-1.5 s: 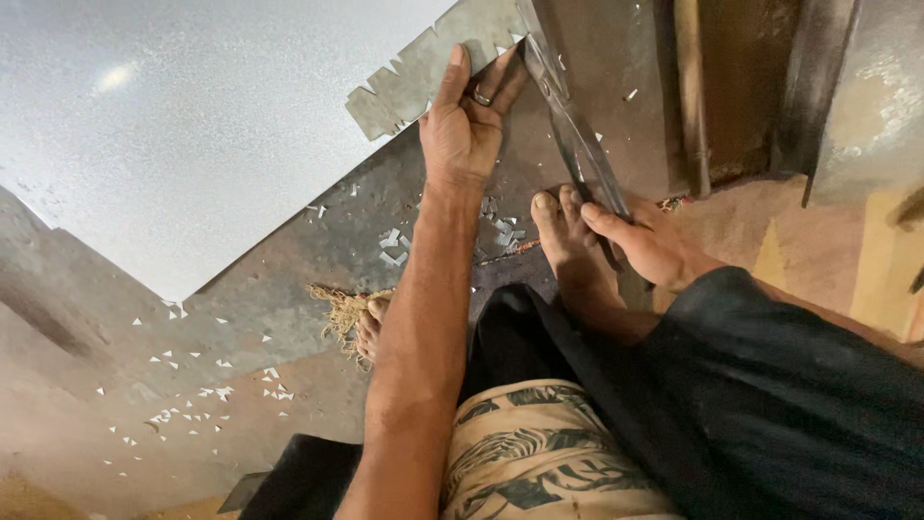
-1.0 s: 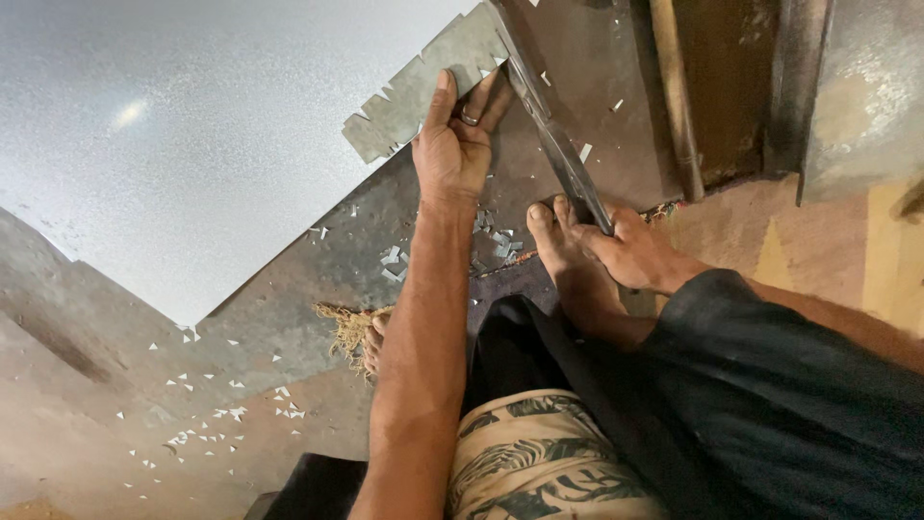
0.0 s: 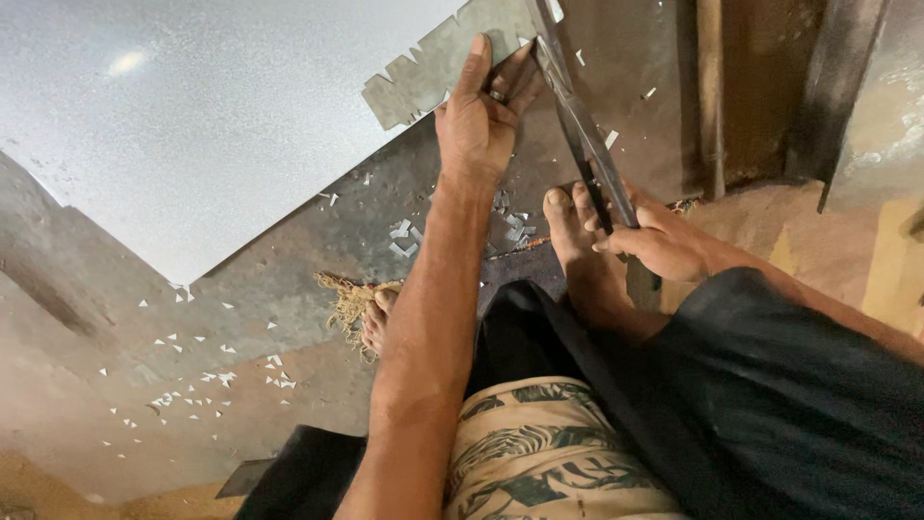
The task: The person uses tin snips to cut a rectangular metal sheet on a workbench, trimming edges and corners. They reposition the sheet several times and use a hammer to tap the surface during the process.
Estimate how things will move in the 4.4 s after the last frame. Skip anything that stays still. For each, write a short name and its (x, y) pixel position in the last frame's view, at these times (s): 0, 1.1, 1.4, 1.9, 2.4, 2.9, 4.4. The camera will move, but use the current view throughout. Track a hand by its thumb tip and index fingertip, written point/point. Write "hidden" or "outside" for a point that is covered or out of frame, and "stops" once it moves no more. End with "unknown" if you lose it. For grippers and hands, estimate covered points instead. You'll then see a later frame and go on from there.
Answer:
long steel tin snips: (582, 123) (572, 119) (565, 109) (564, 105) (552, 122) (554, 110) (530, 115)
notched grey-green metal template: (445, 56) (441, 48) (441, 46) (445, 43) (440, 30) stops
left hand: (477, 54)/(491, 43) (473, 38)/(486, 28) (482, 28)/(488, 28) (447, 49)/(464, 43) (440, 47)/(456, 39) (452, 44)/(466, 33) (432, 59)/(442, 43)
right hand: (606, 240)/(582, 206) (604, 233)/(574, 200) (598, 230)/(568, 192) (586, 226)/(561, 154) (595, 238)/(562, 200) (594, 224)/(561, 178) (586, 213)/(555, 183)

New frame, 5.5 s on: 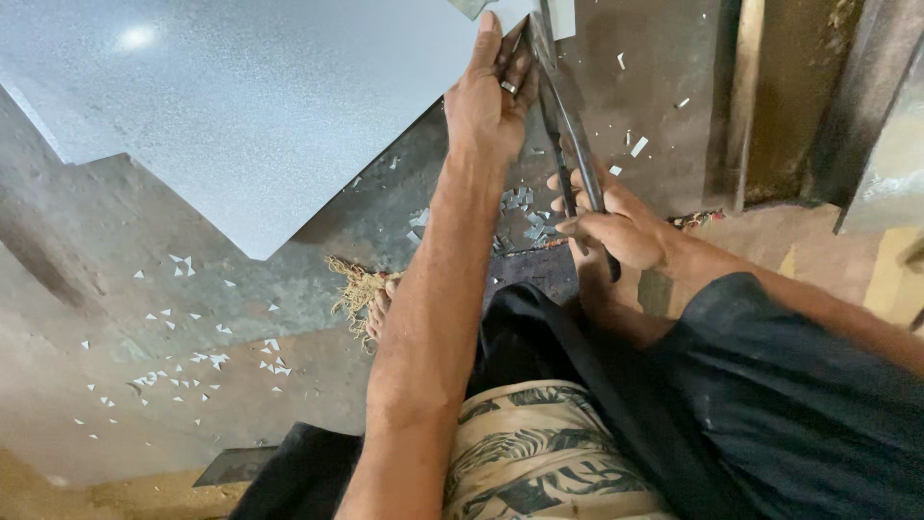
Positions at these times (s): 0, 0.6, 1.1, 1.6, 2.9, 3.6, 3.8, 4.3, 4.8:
long steel tin snips: (559, 108) (561, 123) (576, 113) (563, 129) (635, 139) (609, 94) (603, 102) (593, 86) (605, 180)
notched grey-green metal template: (469, 6) (453, 11) (441, 38) (448, 27) outside stops
silver metal sheet with notched corners: (260, 87) (252, 84) (239, 105) (250, 92) (281, 33) (276, 36) (280, 38) (279, 19) (253, 39)
left hand: (486, 24)/(505, 29) (461, 54)/(484, 55) (444, 89)/(468, 87) (447, 84)/(471, 80) (520, 29)/(538, 25) (518, 29)/(540, 32) (524, 25)/(543, 26) outside/(566, 2) (448, 96)/(459, 93)
right hand: (569, 226)/(557, 183) (607, 242)/(579, 220) (655, 192)/(668, 182) (641, 229)/(621, 165) (671, 265)/(663, 253) (623, 199)/(598, 187) (613, 216)/(585, 181) (567, 185)/(558, 170) (681, 255)/(657, 226)

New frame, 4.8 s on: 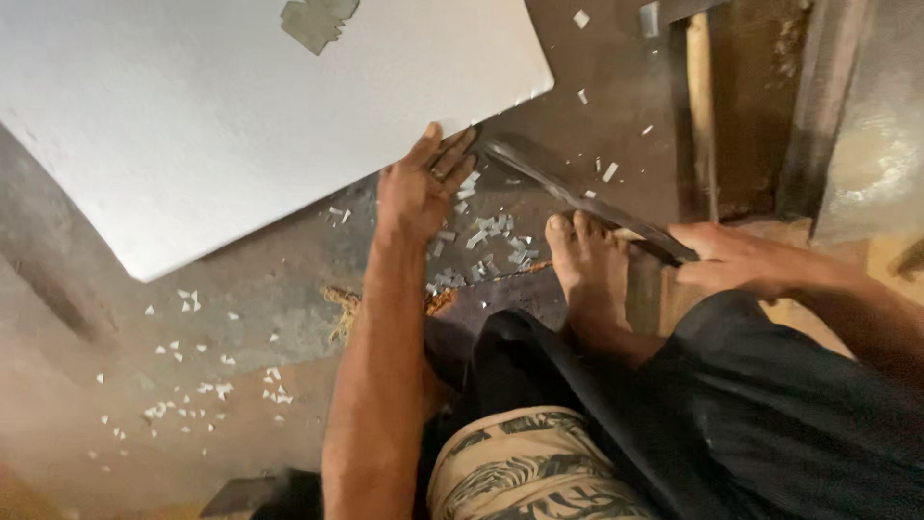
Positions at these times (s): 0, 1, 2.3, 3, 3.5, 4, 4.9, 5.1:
long steel tin snips: (589, 205) (578, 197) (536, 181) (540, 201) (586, 182) (586, 182) (597, 196) (588, 208)
silver metal sheet with notched corners: (245, 94) (239, 169) (269, 187) (270, 185) (257, 175) (260, 180) (286, 187) (288, 188)
left hand: (431, 134)/(443, 131) (335, 204)/(339, 215) (333, 204)/(334, 212) (333, 203)/(334, 214) (334, 201)/(331, 213) (337, 202)/(336, 211) stops
right hand: (670, 276)/(646, 247) (661, 219)/(664, 212) (589, 194)/(611, 175) (619, 231)/(629, 226) (451, 209)/(439, 229) (452, 201)/(472, 208) (684, 250)/(707, 234) (685, 247)/(675, 239)

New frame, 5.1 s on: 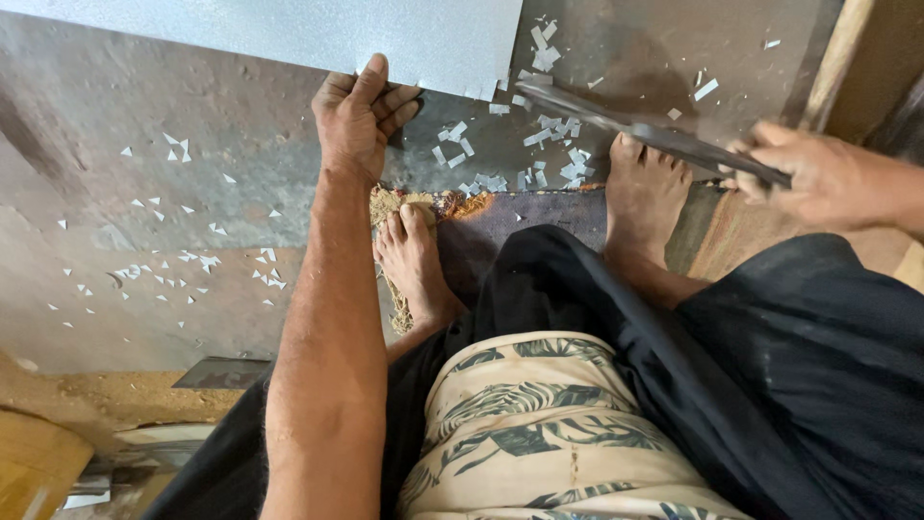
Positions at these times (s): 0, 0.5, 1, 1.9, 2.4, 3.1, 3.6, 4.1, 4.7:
long steel tin snips: (650, 134) (593, 116) (593, 113) (594, 110) (589, 106) (687, 162) (686, 152) (629, 103) (614, 87)
silver metal sheet with notched corners: (318, 29) (354, 42) (409, 67) (415, 68) (408, 62) (335, 3) outside outside outside
left hand: (375, 60)/(372, 77) (374, 61)/(374, 75) (375, 60)/(379, 72) (375, 59)/(380, 69) (375, 55)/(379, 68) (413, 29)/(412, 42) (473, 43)/(470, 56) (420, 42)/(426, 58) (423, 45)/(428, 61)
right hand: (743, 198)/(732, 188) (699, 176)/(667, 138) (697, 165)/(689, 143) (693, 159)/(718, 160) (697, 133)/(708, 131) (747, 218)/(746, 220) (756, 214)/(751, 209) (741, 155)/(741, 148) (728, 139)/(737, 127)

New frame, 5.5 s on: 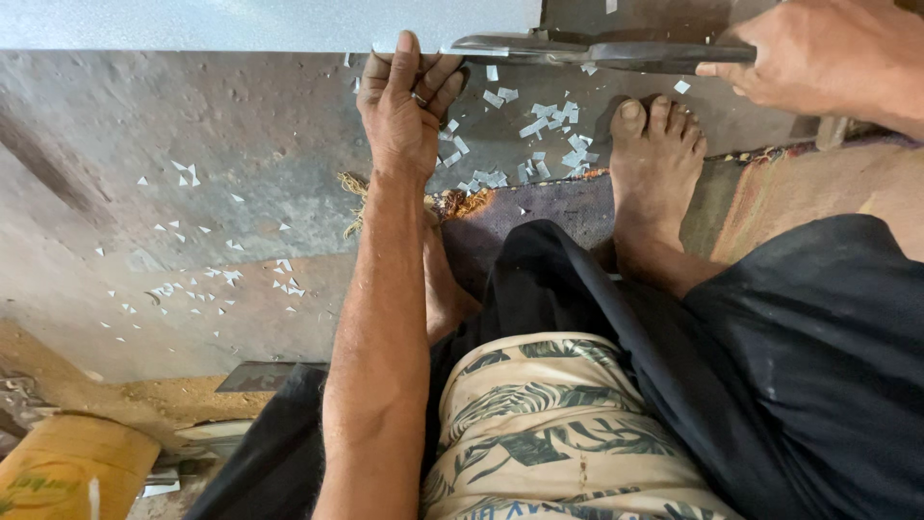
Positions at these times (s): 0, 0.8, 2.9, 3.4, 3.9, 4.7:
long steel tin snips: (606, 55) (681, 65) (778, 157) stops
silver metal sheet with notched corners: (274, 25) outside outside stops
left hand: (403, 44)/(411, 60) (536, 8)/(539, 22) unknown
right hand: (714, 74)/(754, 76) (740, 131)/(754, 150) outside (678, 3)/outside (605, 7)/outside outside

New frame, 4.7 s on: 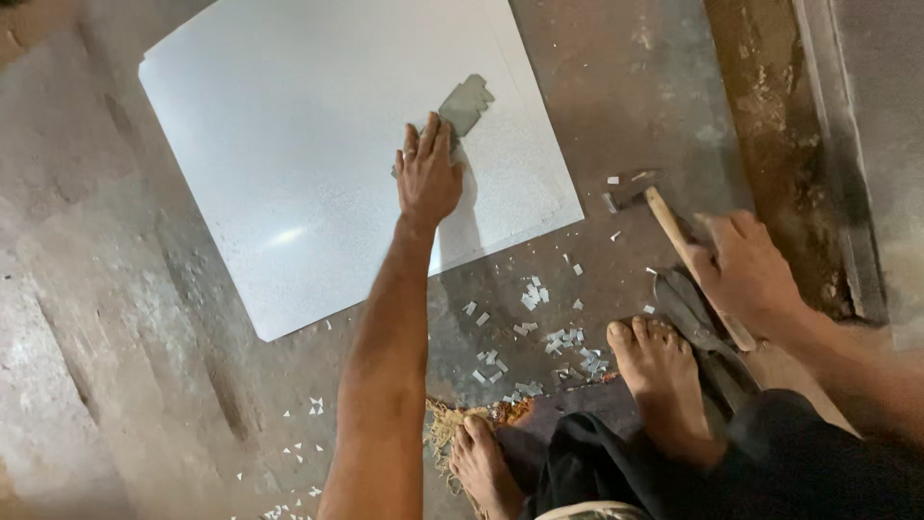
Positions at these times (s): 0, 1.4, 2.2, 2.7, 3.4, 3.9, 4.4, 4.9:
notched grey-green metal template: (445, 126) (519, 313) stops
silver metal sheet with notched corners: (354, 144) (358, 142) outside outside outside hidden hidden hidden
silver metal sheet with square corners: hidden (361, 134) (361, 134) (361, 134) (359, 123) (397, 154) (398, 141) (393, 120)
left hand: (459, 165)/(445, 120) (338, 304)/(363, 290) (749, 165)/(695, 25) (616, 199)/(585, 189) (539, 239)/(552, 215) (246, 390)/(243, 373) (286, 319)/(266, 311) (279, 324)/(272, 316)
right hand: (692, 248)/(699, 215) (532, 157)/(534, 169) (577, 203)/(586, 163) (761, 186)/(759, 169) outside (636, 345)/(637, 338) (630, 339)/(637, 329) (597, 221)/(608, 166)

